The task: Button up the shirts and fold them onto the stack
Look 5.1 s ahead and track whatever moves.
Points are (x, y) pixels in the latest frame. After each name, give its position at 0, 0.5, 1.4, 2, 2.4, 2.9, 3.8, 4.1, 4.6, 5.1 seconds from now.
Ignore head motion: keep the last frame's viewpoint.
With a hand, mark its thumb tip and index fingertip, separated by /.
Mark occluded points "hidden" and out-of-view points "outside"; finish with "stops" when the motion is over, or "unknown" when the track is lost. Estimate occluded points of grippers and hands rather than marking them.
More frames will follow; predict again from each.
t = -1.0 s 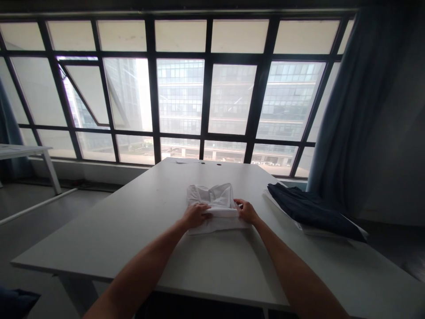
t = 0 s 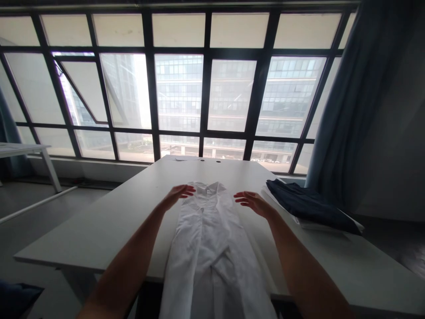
white long-sleeved shirt: (210, 248) (210, 249) (210, 237) (207, 233) (205, 238) stops
left hand: (186, 186)/(194, 189) (202, 207)/(198, 210) (194, 213)/(192, 211) (166, 179)/(168, 174) (202, 212)/(204, 209) (208, 211)/(208, 212) (210, 209)/(209, 211) (210, 208)/(210, 213) (208, 204)/(209, 206) (197, 196)/(197, 198)
right hand: (243, 192)/(235, 196) (213, 222)/(210, 216) (222, 215)/(225, 214) (230, 194)/(229, 191) (203, 213)/(208, 213) (210, 210)/(212, 214) (214, 208)/(215, 211) (213, 208)/(212, 210) (215, 210)/(215, 213) (205, 214)/(215, 221)

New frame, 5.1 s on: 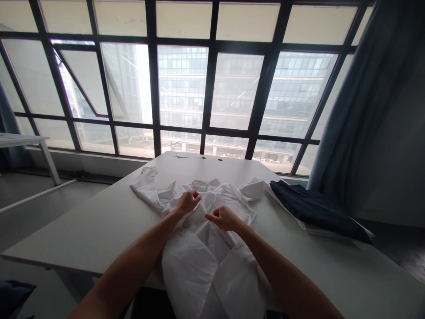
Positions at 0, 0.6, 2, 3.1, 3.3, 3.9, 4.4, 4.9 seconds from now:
white long-sleeved shirt: (210, 241) (211, 242) (210, 232) (177, 167) (155, 183) stops
navy short-sleeved shirt: (315, 209) (315, 209) (315, 209) (315, 209) (315, 209) (316, 211) (213, 185) (210, 186)
left hand: (199, 196)/(199, 197) (216, 215)/(203, 221) unknown
right hand: (207, 215)/(218, 223) (213, 214)/(216, 219) (231, 211)/(235, 211) (200, 189)/(201, 182) (226, 186)/(228, 180) (294, 189)/(296, 190) (240, 184)/(239, 181) (243, 205)/(243, 203)

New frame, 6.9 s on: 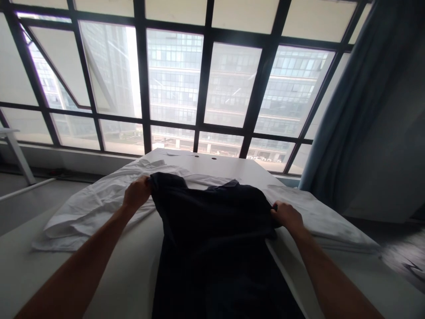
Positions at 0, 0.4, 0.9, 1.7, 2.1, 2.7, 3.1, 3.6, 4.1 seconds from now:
navy short-sleeved shirt: (219, 248) (217, 257) (214, 270) (210, 271) (209, 271) (210, 271) (209, 272) stops
left hand: (150, 183)/(151, 183) (187, 212)/(191, 206) (196, 266)/(190, 274) (199, 205)/(196, 214) (202, 218)/(201, 214) (198, 211)/(193, 209) (199, 213)/(192, 214) (198, 216)/(196, 216) (196, 219)/(198, 213)
right hand: (274, 211)/(273, 210) (244, 215)/(238, 200) (266, 224)/(266, 225) (228, 211)/(226, 208) (224, 214)/(224, 216) (225, 212)/(223, 211) (227, 211)/(233, 216) (236, 207)/(239, 211) (237, 214)/(236, 213)

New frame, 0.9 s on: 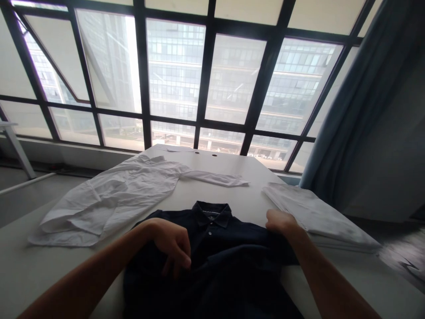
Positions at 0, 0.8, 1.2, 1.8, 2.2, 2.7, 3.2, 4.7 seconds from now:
left hand: (194, 263)/(188, 271) (198, 201)/(196, 210) (201, 215)/(200, 210) (197, 208)/(193, 206) (198, 209)/(191, 211) (197, 213)/(195, 212) (195, 216)/(197, 209) (209, 230)/(209, 227)
right hand: (266, 221)/(266, 222) (228, 208)/(225, 205) (224, 211)/(224, 213) (225, 209)/(223, 208) (226, 208)/(233, 213) (236, 204)/(239, 208) (237, 211)/(236, 210) (213, 225)/(216, 234)

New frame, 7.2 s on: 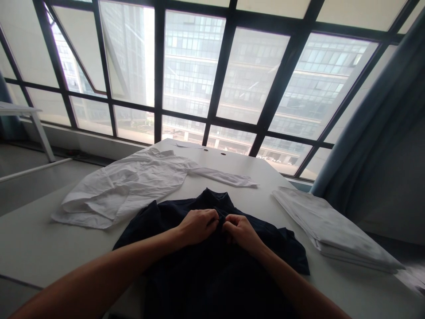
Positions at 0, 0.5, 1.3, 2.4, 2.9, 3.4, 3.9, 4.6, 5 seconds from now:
navy short-sleeved shirt: (212, 264) (216, 263) (219, 266) (219, 264) (221, 264) (217, 262) (220, 260) (202, 256) (142, 172)
left hand: (216, 222)/(217, 223) (219, 221)/(218, 224) (217, 229)/(216, 231) (221, 218)/(216, 226) (223, 217)/(217, 226) (222, 217)/(218, 223) (201, 195)/(194, 202) (154, 184)/(147, 186) (137, 100)/(124, 116)
right hand: (224, 226)/(224, 229) (222, 225)/(226, 228) (225, 222)/(226, 229) (222, 218)/(224, 224) (224, 218)/(229, 225) (220, 222)/(225, 226) (243, 220)/(244, 224) (260, 248)/(259, 240) (202, 175)/(208, 178)

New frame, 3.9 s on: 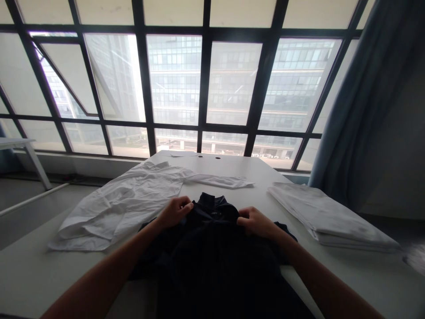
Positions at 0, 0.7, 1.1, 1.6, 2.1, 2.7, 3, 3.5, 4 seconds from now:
navy short-sleeved shirt: (216, 264) (197, 261) (137, 183) (143, 189) (137, 198) stops
white collared shirt: (325, 213) (325, 213) (325, 213) (325, 213) (325, 213) (321, 210) (319, 209) (218, 207) (209, 217)
left hand: (193, 202)/(188, 210) (146, 198)/(140, 201) (124, 121)/(114, 138) (169, 175)/(165, 170) (167, 188)/(162, 183) (173, 186)/(166, 182) (172, 186)/(166, 182) (186, 184)/(188, 186) (191, 201)/(189, 191)
right hand: (237, 221)/(239, 225) (256, 247)/(255, 239) (192, 183)/(199, 185) (201, 185)/(206, 175) (271, 197)/(276, 190) unknown

